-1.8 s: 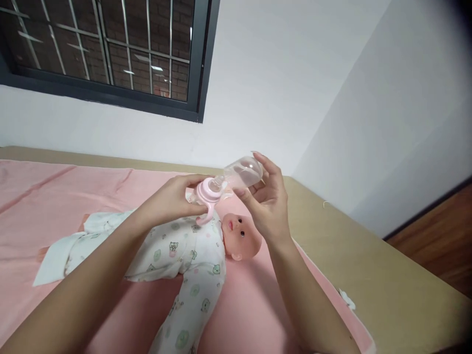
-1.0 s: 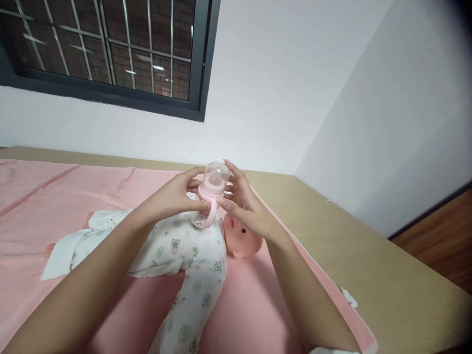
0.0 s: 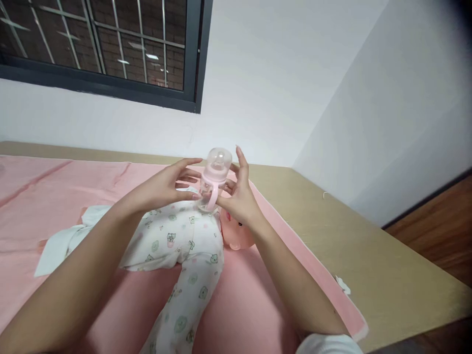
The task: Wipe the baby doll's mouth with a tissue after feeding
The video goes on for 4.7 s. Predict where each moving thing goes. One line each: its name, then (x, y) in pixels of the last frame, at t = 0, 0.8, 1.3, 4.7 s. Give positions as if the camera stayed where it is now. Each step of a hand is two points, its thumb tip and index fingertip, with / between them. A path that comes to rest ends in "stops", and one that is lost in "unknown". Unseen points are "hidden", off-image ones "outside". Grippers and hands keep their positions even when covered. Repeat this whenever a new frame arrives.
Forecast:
pink baby bottle with handles: (212, 186) (265, 191) stops
clear bottle cap: (219, 161) (268, 182) stops
left hand: (202, 197)/(205, 162) (190, 198)/(205, 180) (183, 200)/(200, 192) (166, 227)/(150, 243)
right hand: (204, 193)/(240, 146) (258, 194)/(273, 180) (259, 196)/(274, 183) (263, 195)/(275, 181)

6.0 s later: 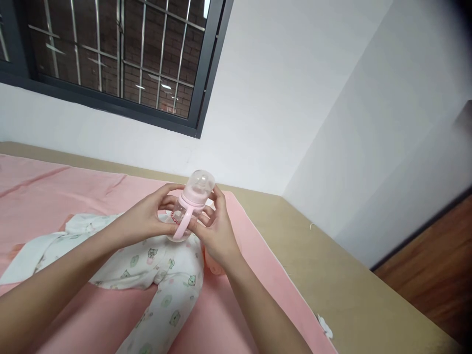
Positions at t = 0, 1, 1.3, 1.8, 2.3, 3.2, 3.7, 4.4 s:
pink baby bottle with handles: (189, 208) (140, 182) (122, 190) (117, 194) (113, 198) (109, 197) stops
clear bottle cap: (200, 185) (243, 207) (240, 220) (239, 223) hidden hidden hidden hidden
white tissue: (205, 201) (205, 201) (205, 201) (205, 201) (205, 201) (205, 193) (183, 240) (185, 232)
left hand: (186, 228)/(188, 188) (144, 192)/(144, 171) (126, 188)/(121, 181) unknown
right hand: (183, 219)/(212, 177) (238, 207)/(245, 199) (237, 222)/(245, 214) (243, 215)/(247, 211) (223, 219)/(213, 212) (217, 192)/(212, 190) (192, 228)/(175, 228) (199, 225)/(193, 204)

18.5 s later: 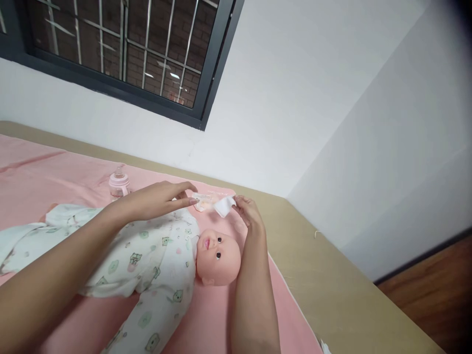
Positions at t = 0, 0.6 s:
white tissue: (224, 206) (163, 238)
left hand: (198, 199)/(196, 196) (180, 226)/(196, 204)
right hand: (234, 197)/(233, 199) (187, 227)/(177, 226)

